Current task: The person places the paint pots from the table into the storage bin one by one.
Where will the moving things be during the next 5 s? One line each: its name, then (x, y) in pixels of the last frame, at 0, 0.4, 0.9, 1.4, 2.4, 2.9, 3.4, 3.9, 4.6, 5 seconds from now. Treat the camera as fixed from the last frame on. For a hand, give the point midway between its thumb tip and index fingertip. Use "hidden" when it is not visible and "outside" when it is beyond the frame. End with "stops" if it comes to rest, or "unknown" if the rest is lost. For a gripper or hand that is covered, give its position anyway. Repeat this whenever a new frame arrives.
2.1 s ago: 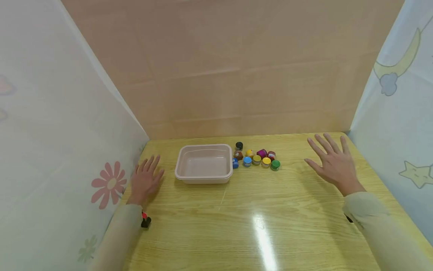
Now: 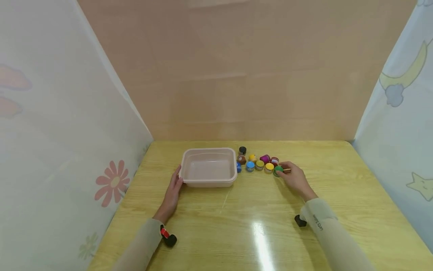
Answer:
green-lidded paint pot: (279, 171) (278, 171) (278, 171) (279, 171) (280, 163) (274, 157) (267, 154) (264, 152) (258, 150) (254, 149)
right hand: (283, 168) (283, 169) (283, 169) (283, 169) (285, 161) (280, 154) (274, 151) (270, 149) (264, 145) (261, 145)

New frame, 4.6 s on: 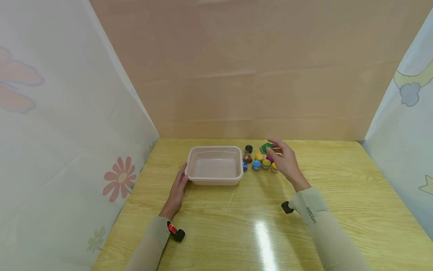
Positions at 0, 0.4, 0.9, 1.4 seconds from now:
green-lidded paint pot: (266, 149) (262, 148) (260, 148) (252, 148)
right hand: (272, 144) (269, 144) (267, 145) (255, 145)

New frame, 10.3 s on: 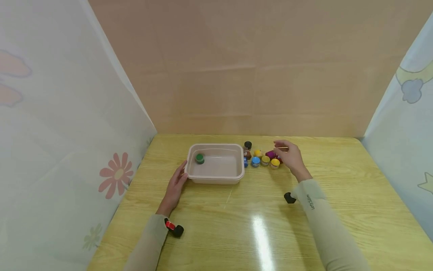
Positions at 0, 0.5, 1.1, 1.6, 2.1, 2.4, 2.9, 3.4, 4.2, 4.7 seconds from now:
red-lidded paint pot: hidden (280, 158) (280, 158) (280, 158) (280, 158) (281, 158) (282, 159) (283, 157) (285, 150) (283, 148)
right hand: (279, 146) (287, 149) (287, 152) (286, 154) (286, 154) (286, 154) (287, 156) (288, 155) (292, 148) (290, 147)

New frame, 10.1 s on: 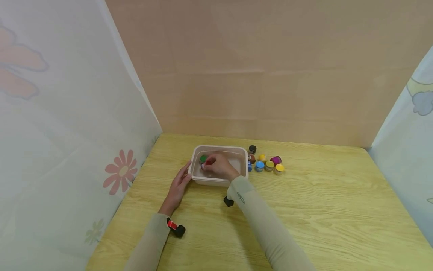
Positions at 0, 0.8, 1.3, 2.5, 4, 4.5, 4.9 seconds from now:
right hand: (206, 167) (208, 167) (208, 167) (226, 156) (283, 167) stops

